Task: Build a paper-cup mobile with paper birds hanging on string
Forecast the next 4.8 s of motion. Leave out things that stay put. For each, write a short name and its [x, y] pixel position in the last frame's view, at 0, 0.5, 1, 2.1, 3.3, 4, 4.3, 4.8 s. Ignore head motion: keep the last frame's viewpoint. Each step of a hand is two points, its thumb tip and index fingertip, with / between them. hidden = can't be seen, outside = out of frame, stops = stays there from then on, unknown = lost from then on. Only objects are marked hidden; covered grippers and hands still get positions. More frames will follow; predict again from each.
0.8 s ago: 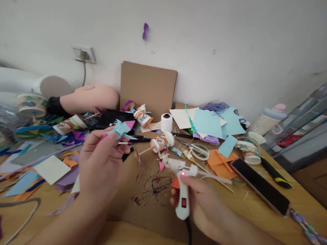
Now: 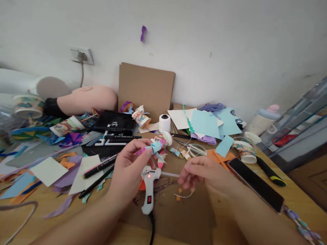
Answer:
blue and pink paper bird: [156, 146] [161, 155] [161, 154] [173, 167] [167, 157] stops
short white string: [185, 196] [177, 196] [180, 186] [177, 182] [183, 194] stops
left hand: [152, 147]/[148, 152] [159, 154]/[153, 160] [160, 154]/[153, 159] [170, 164]/[168, 163] [164, 157]/[158, 160] [161, 154]/[155, 156] [162, 154]/[155, 156] [164, 155]/[158, 155]
right hand: [180, 168]/[179, 176] [181, 199]/[182, 201] [184, 186]/[186, 190] [174, 175]/[182, 174] [203, 156]/[200, 172] [184, 175]/[183, 177] [186, 175]/[182, 177] [186, 169]/[185, 175]

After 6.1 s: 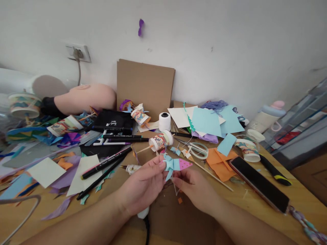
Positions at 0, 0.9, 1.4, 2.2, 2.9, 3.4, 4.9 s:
blue and pink paper bird: [172, 165] [173, 163] [174, 164] [172, 163] [176, 173] stops
short white string: hidden hidden hidden hidden [222, 163] [188, 168] [200, 154]
short white string: [175, 189] [176, 184] [177, 185] [160, 202] [167, 197] stops
left hand: [170, 163]/[170, 162] [168, 161]/[169, 161] [168, 163]/[170, 161] [168, 161]/[167, 161] [172, 168]/[169, 171] [176, 173]/[171, 174] [179, 177]/[173, 171]
right hand: [170, 179]/[173, 183] [176, 173]/[175, 178] [176, 172]/[174, 175] [180, 167]/[179, 169] [228, 136]/[233, 143] [191, 165]/[190, 168] [207, 153]/[204, 155]

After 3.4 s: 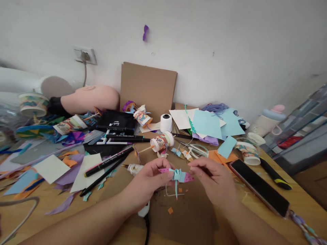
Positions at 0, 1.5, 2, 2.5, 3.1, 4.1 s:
blue and pink paper bird: [178, 176] [178, 174] [174, 174] [170, 167] [175, 169] [174, 175]
short white string: [188, 168] [200, 155] [197, 158] [176, 177] [185, 172] [183, 174]
left hand: [177, 172]/[171, 174] [179, 176]/[174, 170] [179, 177]/[169, 171] [179, 175]/[167, 172] [176, 170]/[166, 167] [176, 170]/[170, 164]
right hand: [191, 166]/[190, 168] [207, 154]/[204, 156] [204, 159]/[201, 160] [181, 179]/[177, 183] [185, 173]/[181, 177] [183, 176]/[179, 179]

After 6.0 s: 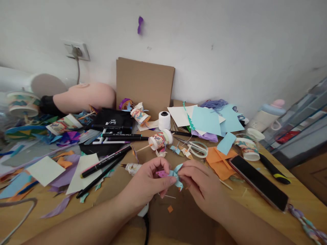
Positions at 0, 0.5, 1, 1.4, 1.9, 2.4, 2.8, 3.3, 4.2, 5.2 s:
blue and pink paper bird: [175, 176] [175, 177] [176, 180] [177, 180] [177, 181] [177, 182] [176, 181] [173, 169] [172, 168] [176, 178]
short white string: [194, 168] [194, 168] [194, 167] [194, 167] [194, 169] [194, 172] [194, 169] [183, 181] [188, 179] hidden
left hand: [179, 178]/[165, 176] [179, 178]/[165, 177] [180, 179]/[165, 177] [180, 177]/[168, 177] [181, 177]/[168, 175] [181, 178]/[169, 176] [180, 180]/[168, 176] [174, 167]/[162, 167] [174, 165]/[163, 166] [183, 181]/[169, 178]
right hand: [184, 176]/[177, 178] [185, 176]/[178, 179] [185, 175]/[178, 180] [186, 176]/[179, 180] [187, 178]/[178, 180] [188, 179]/[177, 183] [187, 178]/[177, 181] [188, 173]/[193, 185] [171, 210]/[170, 211] [181, 184]/[184, 176]

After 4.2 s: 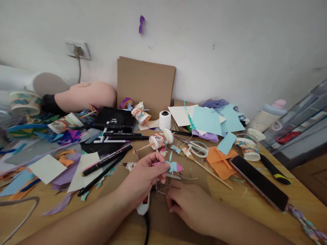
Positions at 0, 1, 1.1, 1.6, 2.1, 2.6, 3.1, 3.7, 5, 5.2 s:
blue and pink paper bird: [173, 167] [177, 177] [177, 177] [179, 179] [179, 180] [179, 181] [176, 178] [176, 175] stops
left hand: [175, 164]/[163, 165] [183, 180]/[170, 177] [183, 180]/[170, 177] [183, 183]/[172, 180] [182, 183]/[172, 179] [183, 180]/[176, 179] [184, 181]/[175, 173] [182, 178]/[173, 174] [176, 177]/[179, 177] [178, 178]/[179, 175]
right hand: [171, 209]/[171, 210] [182, 183]/[185, 175] [182, 183]/[185, 176] [182, 183]/[186, 179] [182, 182]/[184, 173] [179, 185]/[182, 176] [179, 179]/[181, 173] [177, 179]/[182, 171] [182, 175]/[183, 170] [183, 174]/[184, 170]

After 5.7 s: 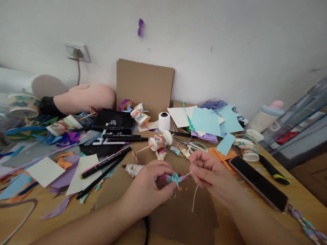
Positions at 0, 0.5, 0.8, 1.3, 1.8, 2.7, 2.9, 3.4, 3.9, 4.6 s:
blue and pink paper bird: [175, 179] [177, 185] [178, 187] [178, 188] [177, 189] [173, 182] [174, 182] [179, 175] [183, 161] [179, 157]
short white string: [195, 185] [190, 170] [190, 170] [190, 170] [193, 163] [196, 169] [190, 175] [188, 191] [188, 147] hidden
short white string: hidden hidden hidden hidden hidden hidden hidden hidden [163, 189] [167, 182]
left hand: [174, 183]/[178, 181] [176, 191]/[181, 189] [178, 192]/[181, 189] [177, 193]/[181, 190] [178, 191]/[178, 192] [174, 184]/[172, 185] [174, 185]/[174, 185] [177, 181]/[174, 174] [163, 159]/[163, 160] [162, 165]/[169, 169]
right hand: [190, 165]/[191, 163] [193, 165]/[193, 162] [194, 166]/[194, 163] [193, 167]/[195, 164] [203, 152]/[207, 151] [201, 158]/[200, 156] [187, 176]/[179, 172] [187, 173]/[183, 179] [188, 155]/[186, 153] [182, 168]/[182, 179]

